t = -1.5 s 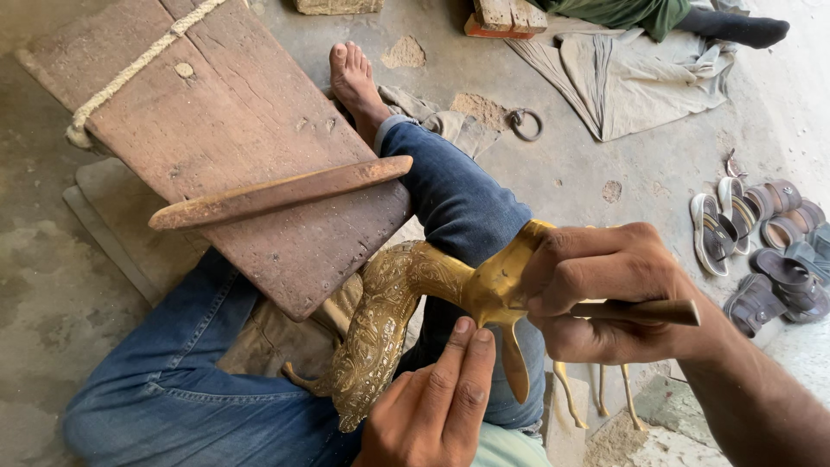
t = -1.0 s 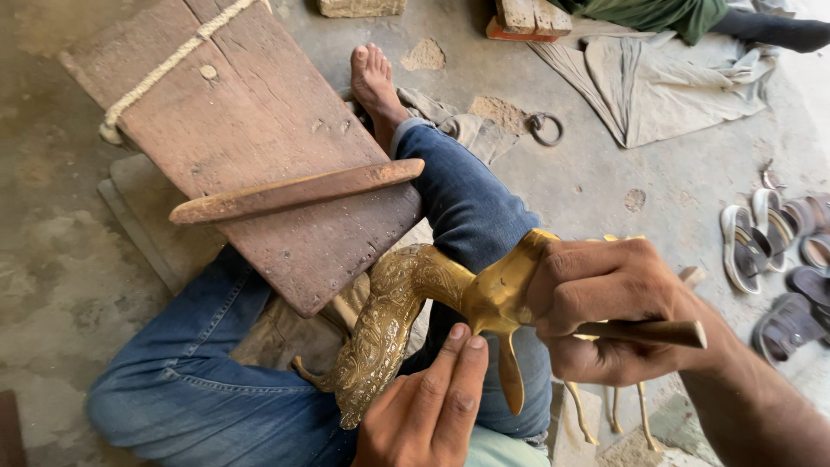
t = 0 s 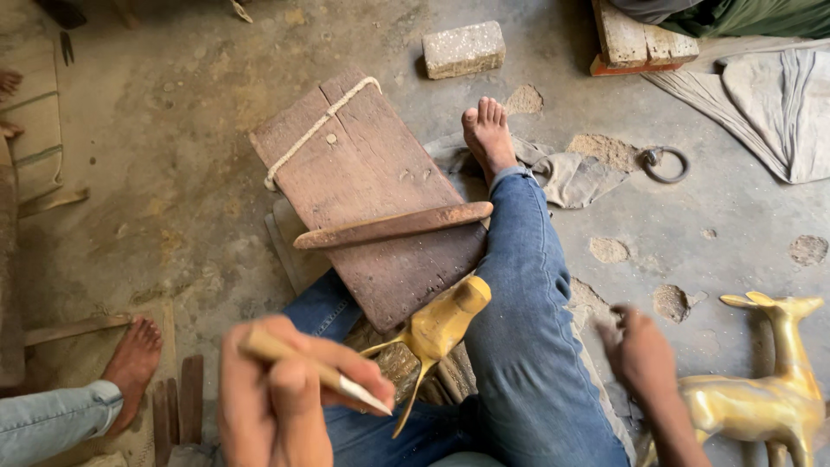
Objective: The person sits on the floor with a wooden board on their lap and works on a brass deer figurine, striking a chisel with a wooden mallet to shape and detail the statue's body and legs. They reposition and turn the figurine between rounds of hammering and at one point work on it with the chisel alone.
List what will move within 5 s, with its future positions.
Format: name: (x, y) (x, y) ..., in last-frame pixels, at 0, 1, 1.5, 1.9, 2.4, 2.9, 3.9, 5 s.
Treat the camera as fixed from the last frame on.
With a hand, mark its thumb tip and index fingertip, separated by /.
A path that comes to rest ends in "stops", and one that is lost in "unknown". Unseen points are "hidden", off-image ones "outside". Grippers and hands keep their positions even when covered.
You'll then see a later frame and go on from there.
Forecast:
metal chisel: (315, 368) (296, 258) (479, 244) (525, 266) (524, 268) (517, 251) (493, 235) (410, 210)
flat wooden mallet: (394, 226) (394, 226) (427, 208) (727, 117) (763, 249) outside (713, 196) (727, 271)
left hand: (298, 355)/(305, 335) (352, 280)/(320, 234) (499, 286)/(489, 231) (521, 307)/(529, 240) (519, 305)/(529, 243) (518, 295)/(524, 239) (502, 277)/(498, 234) (451, 252)/(437, 212)
right hand: (592, 324)/(613, 309) (534, 175)/(541, 159) (487, 201)/(482, 179) (781, 212)/(814, 132) (820, 302)/outside outside outside outside

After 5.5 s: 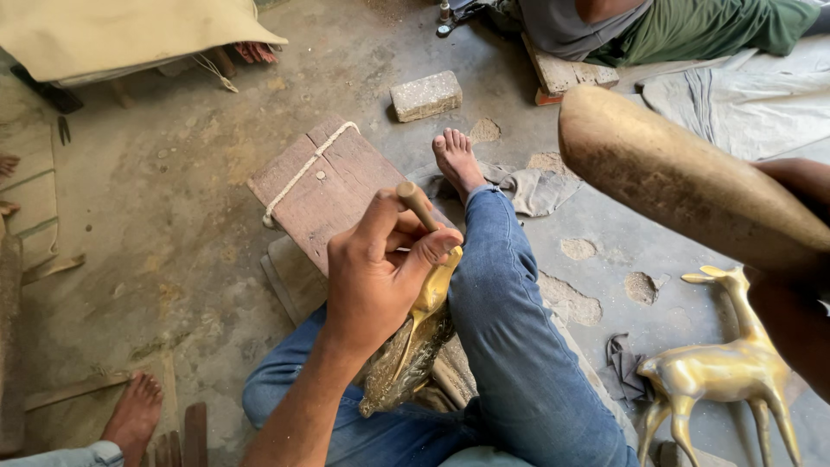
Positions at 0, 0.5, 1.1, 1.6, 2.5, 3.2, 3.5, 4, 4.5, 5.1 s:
metal chisel: (423, 211) (457, 223) (462, 221) (459, 216) (464, 212) (483, 219) (483, 225) (485, 212) (491, 215) (487, 202)
flat wooden mallet: (700, 192) (623, 158) (630, 161) (658, 137) (700, 100) (735, 177) (615, 189) (704, 137) (667, 176) (699, 110)
left hand: (456, 233)/(432, 212) (476, 242)/(460, 200) (479, 246)/(466, 199) (474, 243)/(462, 196) (472, 243)/(459, 203) (471, 246)/(470, 208) (470, 246)/(471, 210) (471, 246)/(468, 209) (461, 243)/(468, 208) (460, 237)/(465, 206)
right hand: (694, 210)/(664, 137) (743, 220)/(704, 127) (732, 211)/(685, 129) unknown

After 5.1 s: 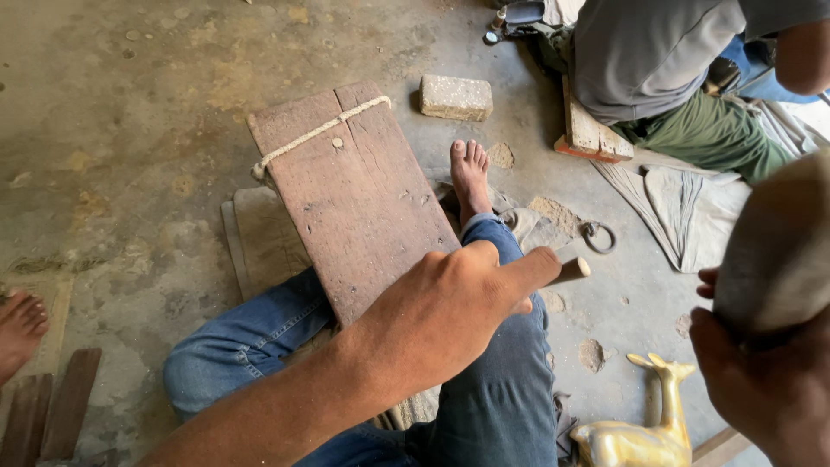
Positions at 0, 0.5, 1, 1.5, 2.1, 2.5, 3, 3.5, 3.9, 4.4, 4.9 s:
metal chisel: (567, 272) (561, 268) (549, 253) (531, 241) (511, 249) (502, 254) (493, 260) (487, 273) (478, 283) (471, 313) (477, 393)
flat wooden mallet: (776, 253) (767, 264) (679, 243) (695, 196) (657, 227) (655, 223) (723, 167) (663, 239) (667, 250) (723, 296) outside
left hand: (523, 296)/(538, 266) (520, 300)/(533, 267) (524, 298)/(520, 263) (516, 287)/(504, 261) (510, 294)/(492, 259) (503, 299)/(486, 259) (498, 303)/(480, 267) (494, 309)/(467, 281) (483, 311)/(468, 282) (473, 338)/(479, 297) (464, 354)/(473, 351)
right hand: (706, 314)/(726, 268) (705, 304)/(733, 254) (705, 284)/(718, 221) (724, 266)/(715, 201) (725, 258)/(701, 187) (725, 254)/(695, 176) (739, 252)/(710, 177) (756, 256)/(714, 180) (758, 277)/(728, 196) (724, 338)/(731, 240) (691, 424)/(788, 341)

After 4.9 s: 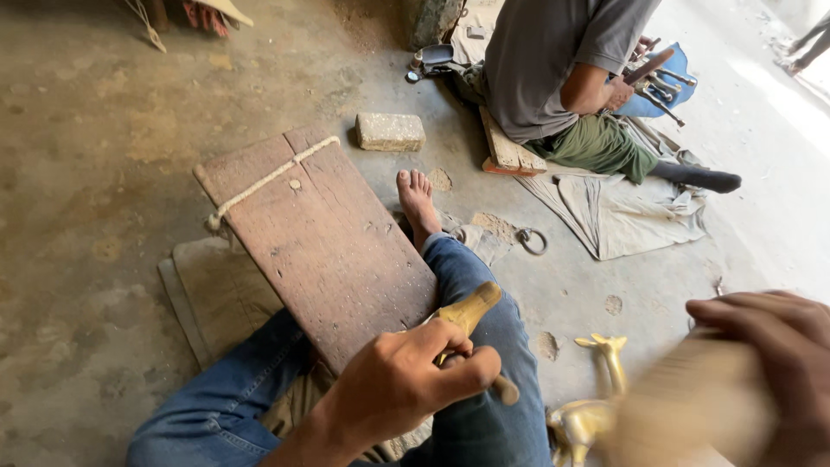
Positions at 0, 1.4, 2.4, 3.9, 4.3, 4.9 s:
metal chisel: (495, 385) (495, 358) (461, 328) (443, 306) stops
flat wooden mallet: (687, 409) (653, 351) (600, 302) (564, 245) (542, 242) (555, 230)
left hand: (474, 356)/(486, 350) (478, 359)/(486, 340) (471, 351)/(474, 313) (461, 335)/(447, 311) (459, 331)/(446, 308) (455, 330)/(443, 309)
right hand: (655, 367)/(705, 289) (676, 354)/(698, 286) (657, 308)/(633, 253) (613, 260)/(571, 210) (611, 256)/(568, 207) (620, 249)/(576, 205)

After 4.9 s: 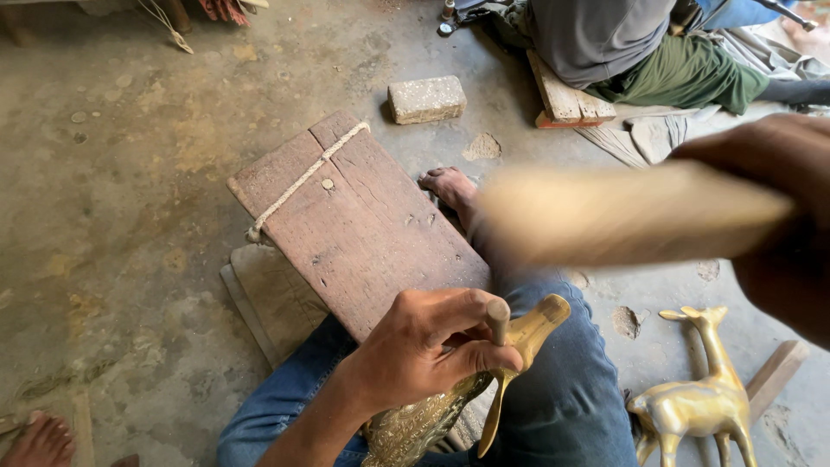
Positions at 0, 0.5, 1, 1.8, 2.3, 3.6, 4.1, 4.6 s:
metal chisel: (498, 327) (496, 318) (498, 313) (495, 303) (494, 301) (571, 265) (601, 267) (598, 268)
flat wooden mallet: (642, 214) (668, 177) (686, 142) (658, 128) (658, 141) (745, 202) (720, 224) (789, 194)
left hand: (517, 365)/(500, 334) (516, 358)/(506, 317) (513, 354)/(507, 318) (504, 344)/(495, 314) (500, 343)/(496, 316) (589, 302)/(571, 257) (622, 306)/(599, 256) (614, 308)/(579, 265)
right hand: (741, 234)/(672, 180) (731, 228)/(659, 182) (708, 214)/(664, 135) (716, 195)/(652, 147) (678, 197)/(637, 156) (772, 239)/(745, 170) (829, 257)/(811, 180) (827, 261)/(809, 192)

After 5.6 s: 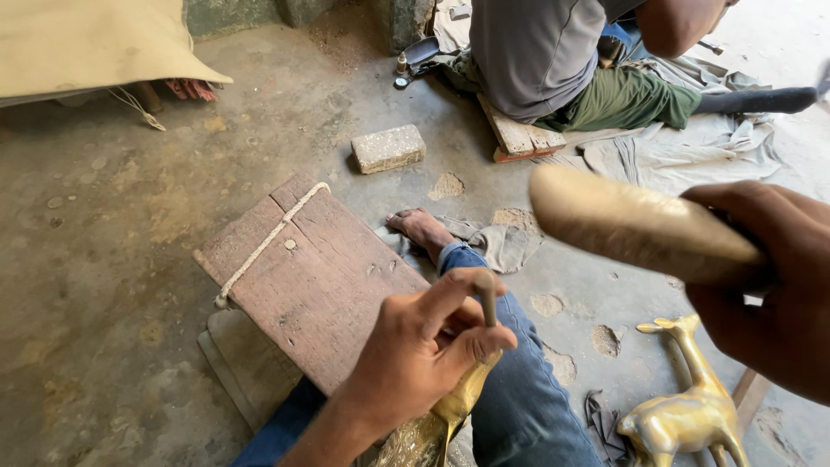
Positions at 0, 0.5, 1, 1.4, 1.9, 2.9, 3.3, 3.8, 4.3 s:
metal chisel: (489, 306) (511, 330) (499, 324) (494, 322) (503, 334) (505, 339) (488, 341) (476, 343) (470, 355)
flat wooden mallet: (655, 231) (669, 256) (633, 286) (670, 270) (680, 298) (671, 290) (623, 251) (638, 234) (612, 280)
left hand: (512, 335)/(498, 299) (529, 347)/(523, 290) (522, 342)/(497, 304) (516, 345)/(495, 308) (512, 353)/(503, 308) (507, 366)/(495, 324) (499, 367)/(487, 327) (488, 369)/(473, 336) (481, 377)/(468, 343)
right hand: (707, 273)/(686, 198) (722, 313)/(678, 213) (737, 326)/(713, 236) (714, 315)/(690, 235) (701, 318)/(681, 248) (681, 311)/(654, 241) (652, 296)/(621, 229) (645, 288)/(617, 217) (658, 289)/(600, 232)

